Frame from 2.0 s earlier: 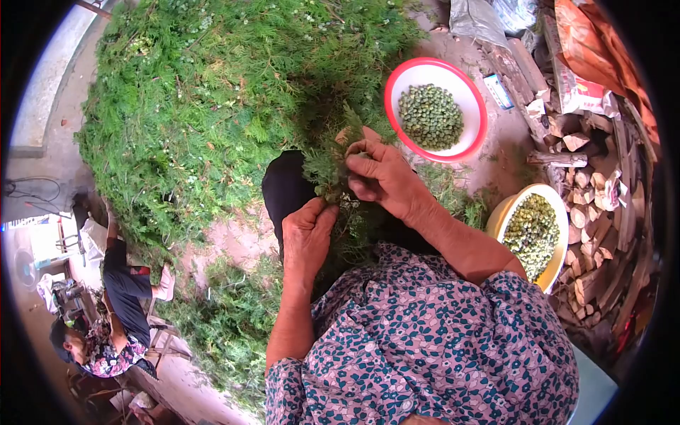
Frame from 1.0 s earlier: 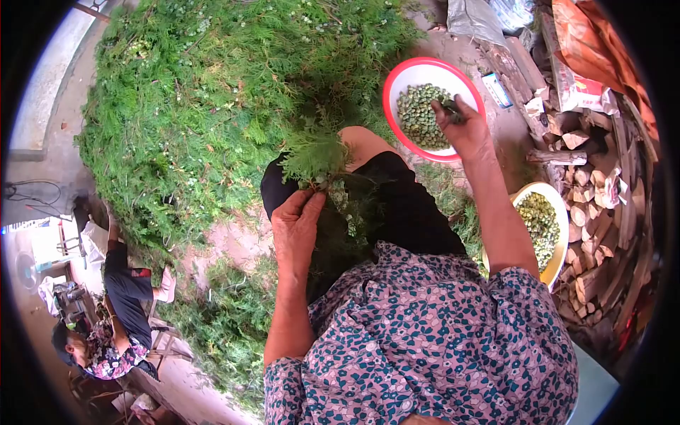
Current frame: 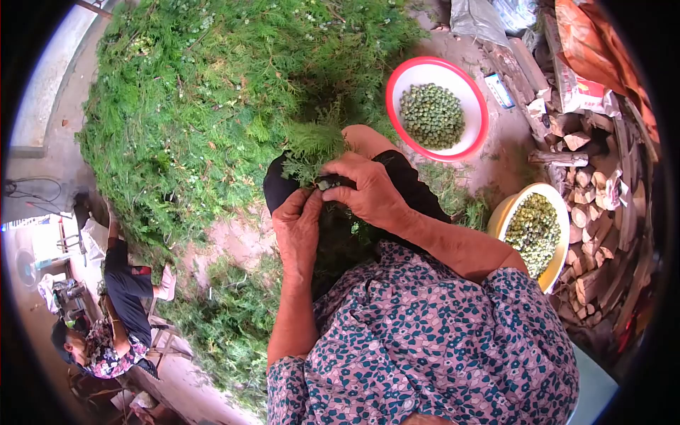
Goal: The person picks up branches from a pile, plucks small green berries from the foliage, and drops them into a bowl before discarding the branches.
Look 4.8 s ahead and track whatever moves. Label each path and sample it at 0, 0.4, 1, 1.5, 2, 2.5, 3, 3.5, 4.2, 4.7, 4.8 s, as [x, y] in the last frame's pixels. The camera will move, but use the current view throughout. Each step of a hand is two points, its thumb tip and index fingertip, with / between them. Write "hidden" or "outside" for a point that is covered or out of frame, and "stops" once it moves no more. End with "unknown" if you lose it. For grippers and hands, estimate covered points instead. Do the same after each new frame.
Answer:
green cypress branch with berries: [323, 178] [331, 188] [332, 179] [333, 183] [322, 187] [324, 201] stops
left hand: [319, 193]/[322, 192] [329, 196]/[330, 198] [320, 193]/[322, 188] [327, 200]/[328, 200] [302, 211]/[303, 200] [305, 219]/[307, 202] [309, 217]/[310, 201] [311, 215]/[312, 199] [304, 218]/[304, 202] stops
right hand: [329, 195]/[328, 174] [337, 189]/[334, 182] [439, 114]/[445, 104] [340, 197]/[339, 181] [366, 156]/[358, 151] [325, 221]/[312, 200] [325, 211]/[320, 198] [332, 180]/[326, 182] [332, 191]/[325, 186] [326, 204]/[313, 197] [325, 205]/[313, 198]

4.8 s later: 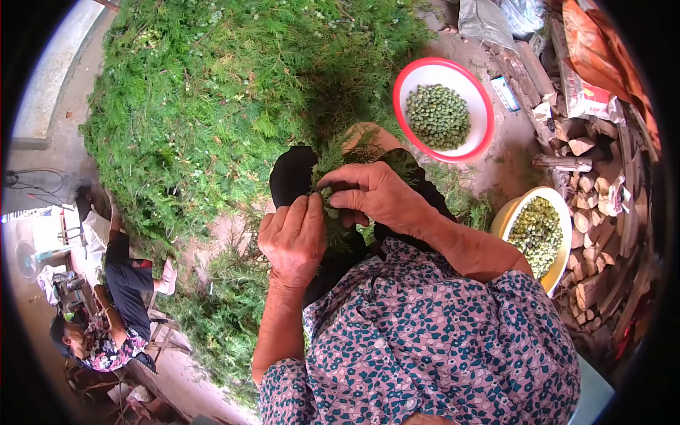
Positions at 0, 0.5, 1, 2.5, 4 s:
green cypress branch with berries: [331, 195] [329, 189] [334, 193] [334, 201] [288, 201]
left hand: [313, 213]/[315, 195] [319, 207]/[318, 195] [326, 207]/[325, 197] [324, 207]/[319, 190] [279, 205]/[274, 198]
right hand: [334, 200]/[322, 193] [336, 196]/[332, 182] [341, 191]/[343, 176] [339, 195]/[326, 186] [494, 105]/[491, 102]

